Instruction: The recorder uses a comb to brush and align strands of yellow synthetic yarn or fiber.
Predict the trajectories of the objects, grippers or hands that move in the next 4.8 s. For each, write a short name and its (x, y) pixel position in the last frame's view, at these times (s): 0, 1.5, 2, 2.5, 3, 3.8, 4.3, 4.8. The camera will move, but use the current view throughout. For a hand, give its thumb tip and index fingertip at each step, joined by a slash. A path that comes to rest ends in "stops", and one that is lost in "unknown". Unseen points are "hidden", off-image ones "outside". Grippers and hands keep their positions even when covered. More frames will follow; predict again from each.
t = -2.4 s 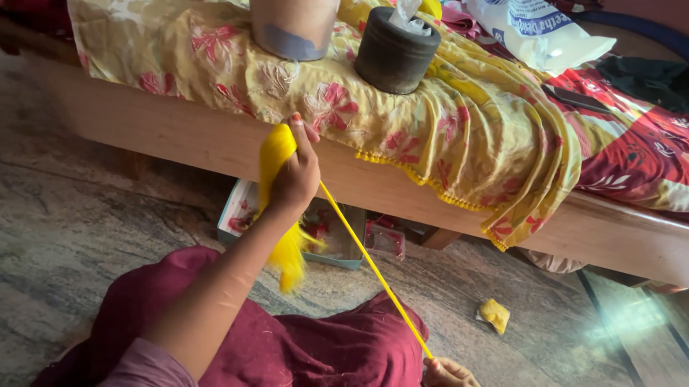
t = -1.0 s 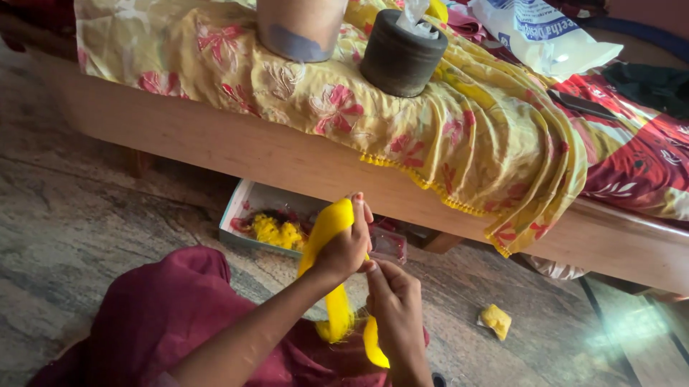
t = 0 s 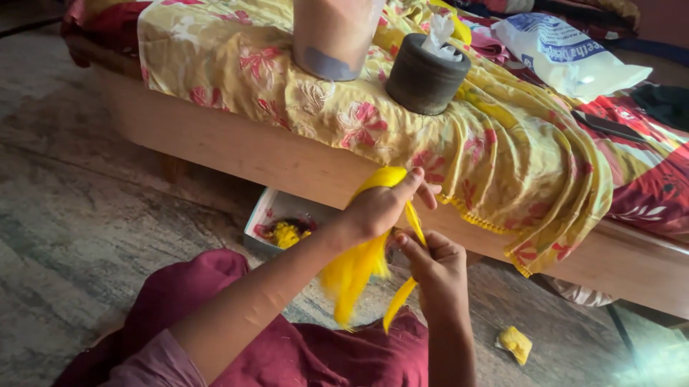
thick yellow fiber bundle: (377, 183) (383, 184) (375, 177) (386, 165) (394, 194) (359, 193) (348, 329) (276, 282)
thin yellow fiber bundle: (416, 231) (418, 248) (411, 251) (392, 301) (385, 273) (377, 309) (516, 354) outside
left hand: (416, 167)/(429, 207) (419, 171)/(428, 207) (408, 158)/(427, 196) (433, 151)/(443, 196) (445, 196)/(448, 198) (383, 172)/(392, 197) (343, 266)/(369, 290) (251, 218)/(263, 210)
right hand: (402, 239)/(398, 235) (412, 231)/(404, 228) (404, 292)/(392, 288) (400, 386)/(393, 377) (416, 236)/(407, 220) (404, 241)/(391, 254) (563, 357)/(561, 367) outside

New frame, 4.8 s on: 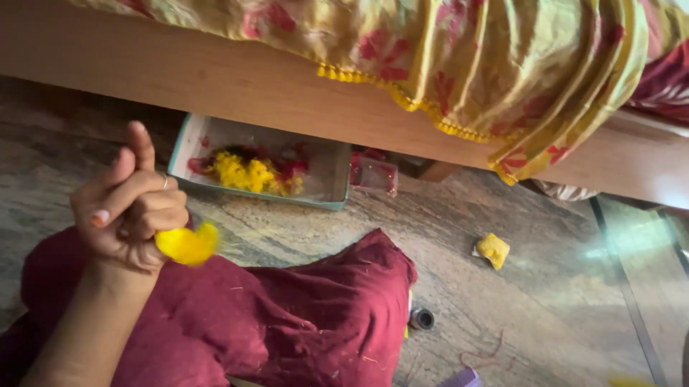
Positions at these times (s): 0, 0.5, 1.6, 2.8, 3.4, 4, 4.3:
thick yellow fiber bundle: (188, 243) (267, 233) (314, 111) (299, 107) (290, 108) stops
thin yellow fiber bundle: (541, 327) outside outside stops
left hand: (121, 156)/(132, 140) (234, 147)/(261, 145) (395, 106)/(404, 151) (354, 91)/(369, 133) (342, 93)/(359, 128) (333, 97)/(351, 135) (342, 100)/(350, 130)
right hand: (646, 361)/(643, 368) (519, 350)/(520, 357) (396, 205)/(389, 183) (354, 202)/(346, 192) (347, 202)/(340, 187) (351, 191)/(339, 183) (325, 190)/(319, 173)

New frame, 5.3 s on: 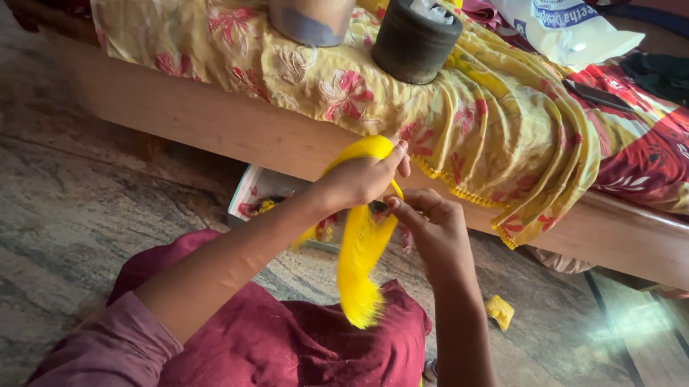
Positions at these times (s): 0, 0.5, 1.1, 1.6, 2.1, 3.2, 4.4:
thick yellow fiber bundle: (367, 149) (369, 153) (361, 147) (389, 162) (401, 172) (439, 116) (416, 71)
left hand: (402, 145)/(401, 171) (400, 150)/(401, 178) (389, 143)/(397, 169) (452, 169)/(442, 199) (462, 197)/(467, 184) (489, 131)/(481, 165) (461, 90)/(455, 118)
right hand: (391, 203)/(386, 200) (407, 193)/(395, 192) (395, 205)/(381, 205) (358, 315)/(328, 266) (376, 335)/(347, 288) (368, 247)/(377, 232) (362, 315)/(357, 277)

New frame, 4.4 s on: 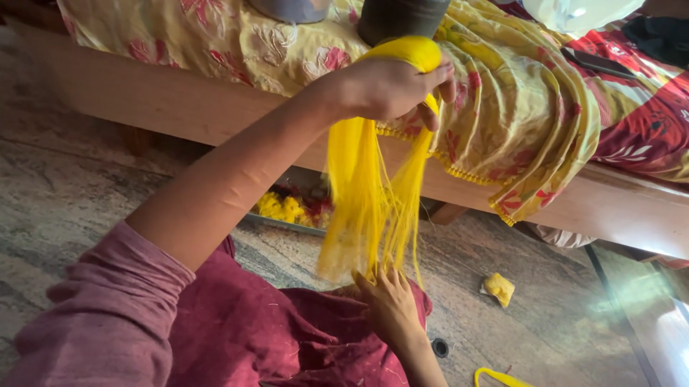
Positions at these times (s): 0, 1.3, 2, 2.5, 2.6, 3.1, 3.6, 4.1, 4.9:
thick yellow fiber bundle: (407, 52) (425, 57) (434, 68) (443, 63) (448, 58) (437, 64) (434, 45) (436, 53) (436, 57)
left hand: (453, 68)/(449, 99) (472, 74)/(465, 103) (480, 84)/(470, 113) (487, 83)/(487, 120) (490, 82)/(487, 118) (477, 85)/(468, 115) (476, 64)/(472, 98) (480, 72)/(475, 105) (476, 75)/(468, 104)
right hand: (362, 302)/(356, 265) (361, 256)/(365, 214) (363, 294)/(359, 242) (364, 288)/(360, 249) (361, 292)/(359, 248) (346, 306)/(351, 260) (356, 349)/(346, 298) (364, 217)/(383, 173) (412, 259)/(422, 247)

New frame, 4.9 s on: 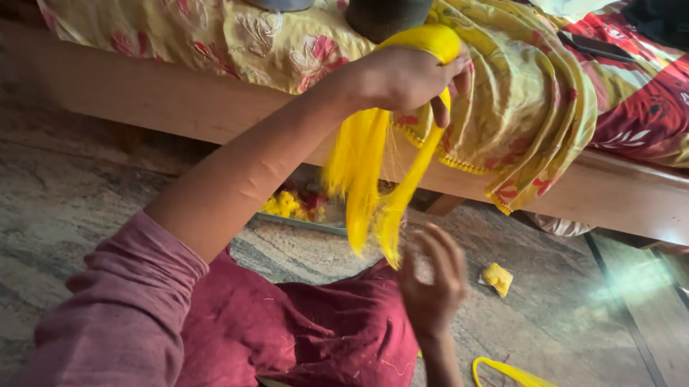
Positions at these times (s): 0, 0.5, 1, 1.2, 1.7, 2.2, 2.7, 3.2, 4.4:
thick yellow fiber bundle: (426, 42) (439, 85) (422, 98) (428, 106) (370, 143) (449, 203) (435, 220) (337, 290) (321, 298)
left hand: (467, 59)/(461, 89) (476, 110)/(493, 94) (483, 100)/(486, 83) (494, 112)/(496, 76) (372, 86)/(396, 103) (291, 243)/(291, 249) (385, 221)/(401, 252) (285, 257)/(284, 254) (281, 285)/(288, 277)
right hand: (409, 247)/(417, 235) (444, 166)/(442, 145) (437, 175)/(437, 153) (432, 183)/(437, 149) (418, 240)/(404, 242) (496, 198)/(490, 215) (492, 213)/(488, 226) (449, 312)/(444, 321) outside

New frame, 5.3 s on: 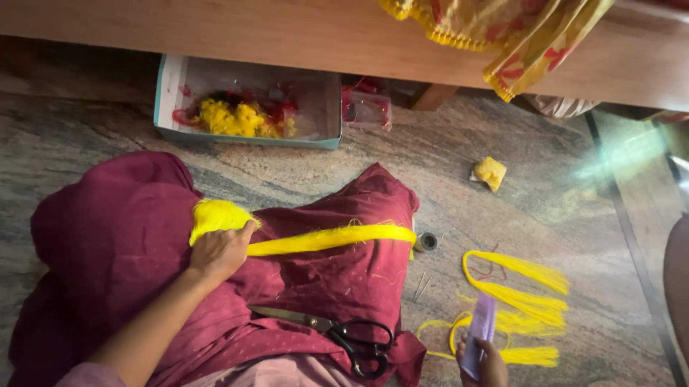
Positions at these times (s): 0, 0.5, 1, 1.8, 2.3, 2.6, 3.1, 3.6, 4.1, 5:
purple comb: (480, 333) (340, 217) (297, 219) (429, 228) (423, 214) (328, 210) (387, 206) (425, 211) (401, 216) (369, 206)
left hand: (243, 236)/(251, 226) (242, 239)/(253, 222) (245, 239)/(255, 227) (243, 239)/(252, 226) (241, 241)/(250, 233) (232, 248)/(245, 237) (228, 251)/(241, 232) (221, 252)/(235, 234) (218, 252)/(229, 239) (218, 252)/(218, 248)
right hand: (478, 338)/(467, 335) (371, 268)/(361, 240) (341, 273)/(331, 248) (413, 261)/(413, 258) (407, 244)/(412, 239) (364, 256)/(355, 235) (409, 256)/(406, 236) (417, 249)/(418, 244) (407, 253)/(411, 242) (387, 261)/(388, 237)

